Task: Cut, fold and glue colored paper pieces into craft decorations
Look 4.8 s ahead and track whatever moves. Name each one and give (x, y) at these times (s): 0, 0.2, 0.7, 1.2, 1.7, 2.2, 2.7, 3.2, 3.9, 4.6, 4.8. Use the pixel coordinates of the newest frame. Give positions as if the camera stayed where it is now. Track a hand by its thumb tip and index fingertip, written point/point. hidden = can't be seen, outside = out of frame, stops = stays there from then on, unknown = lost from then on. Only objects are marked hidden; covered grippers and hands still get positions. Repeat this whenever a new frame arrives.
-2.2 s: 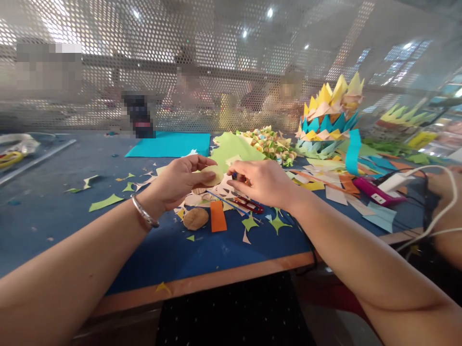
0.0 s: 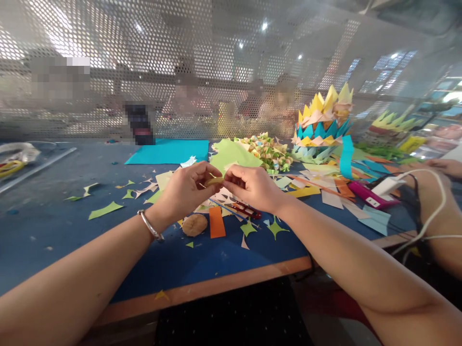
yellow paper circle: (217, 180) (217, 180) (216, 183) (220, 183) (223, 185) (219, 190) (215, 171) (217, 172) (218, 178) stops
left hand: (223, 185)/(220, 182) (219, 185)/(218, 181) (215, 189)/(216, 176) (217, 190)/(216, 173) (223, 188)/(223, 175) (218, 192)/(222, 190) (215, 174)/(209, 175) (218, 178)/(214, 176) (222, 178)/(220, 181) (226, 183)/(227, 181) (224, 182)/(226, 182)
right hand: (224, 185)/(230, 188) (224, 185)/(230, 188) (221, 189)/(228, 191) (226, 190)/(236, 193) (229, 193)/(236, 192) (231, 192)/(235, 193) (227, 185)/(219, 183) (224, 184)/(224, 188) (223, 186)/(224, 189) (222, 182)/(228, 184) (222, 182)/(229, 184)

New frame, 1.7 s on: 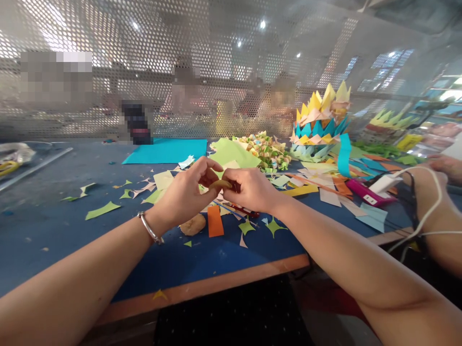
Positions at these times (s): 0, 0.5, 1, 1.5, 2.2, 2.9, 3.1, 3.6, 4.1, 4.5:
yellow paper circle: (220, 185) (217, 189) (212, 170) (214, 172) (215, 177) (218, 176) stops
left hand: (220, 187)/(220, 174) (216, 191)/(220, 190) (212, 174)/(206, 175) (215, 178)/(211, 175) (220, 177)/(217, 181) (223, 182)/(224, 180) (221, 182)/(223, 181) (221, 181)/(224, 186) (222, 184)/(224, 185) (222, 181)/(221, 188)
right hand: (226, 192)/(233, 192) (229, 191)/(233, 192) (224, 184)/(217, 182) (221, 183)/(221, 187) (220, 185)/(221, 188) (219, 181)/(225, 183) (219, 181)/(226, 183) (219, 179)/(226, 179) (221, 178)/(227, 181) (222, 176)/(228, 179)

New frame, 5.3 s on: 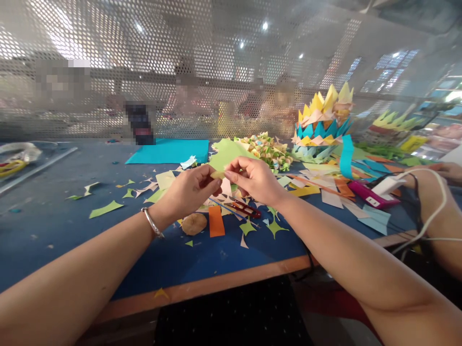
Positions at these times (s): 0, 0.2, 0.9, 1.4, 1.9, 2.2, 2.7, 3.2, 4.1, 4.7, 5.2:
yellow paper circle: (218, 175) (218, 177) (206, 204) (216, 204) stops
pink paper circle: hidden hidden hidden (206, 194) (216, 182) (219, 180) (222, 176) stops
left hand: (221, 182)/(218, 188) (222, 184)/(218, 190) (202, 208)/(204, 199) (209, 190)/(209, 190) (220, 179)/(215, 175) (220, 179)/(216, 177) (223, 176)/(224, 180) (226, 180)/(225, 183) (226, 179)/(222, 184) stops
right hand: (223, 175)/(229, 177) (222, 176)/(229, 179) (225, 196)/(226, 200) (225, 199)/(227, 202) (221, 190)/(221, 186) (222, 185)/(224, 188) (224, 181)/(227, 183) (223, 179)/(227, 177) (223, 179)/(226, 176) (222, 180)/(228, 180) (222, 183)/(228, 184)

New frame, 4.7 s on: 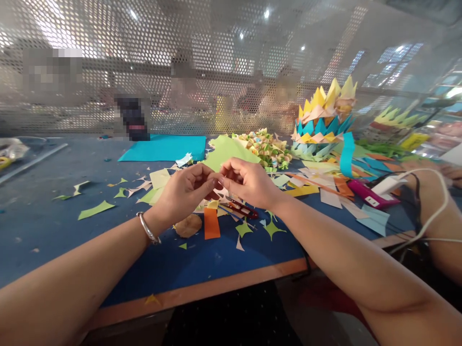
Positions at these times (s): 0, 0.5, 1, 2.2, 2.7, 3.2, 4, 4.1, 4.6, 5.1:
left hand: (220, 180)/(217, 184) (218, 181)/(215, 186) (214, 187)/(209, 191) (213, 183)/(209, 189) (212, 187)/(217, 181) (210, 174)/(203, 176) (216, 177)/(212, 178) (219, 181)/(213, 178) (220, 180)/(213, 180) (220, 182)/(214, 183)

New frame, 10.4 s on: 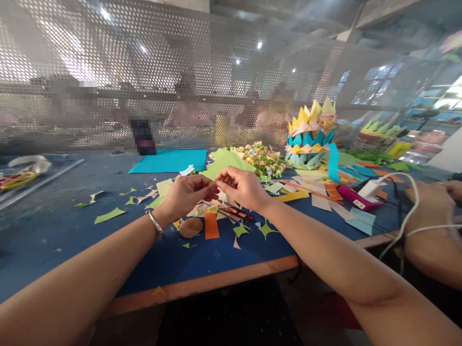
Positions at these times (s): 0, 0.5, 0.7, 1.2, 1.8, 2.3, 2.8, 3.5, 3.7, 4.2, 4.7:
yellow paper circle: (212, 210) (212, 210) (212, 210) (212, 210) (212, 210) (212, 210) (212, 206) (214, 184) stops
left hand: (220, 187)/(217, 193) (220, 189)/(217, 188) (218, 185)/(218, 189) (219, 187)/(217, 190) (219, 186)/(216, 190) (218, 186)/(215, 191) (217, 208)/(216, 204) (218, 191)/(211, 190) (217, 190)/(211, 188) (213, 182)/(207, 181) (213, 182)/(205, 176)

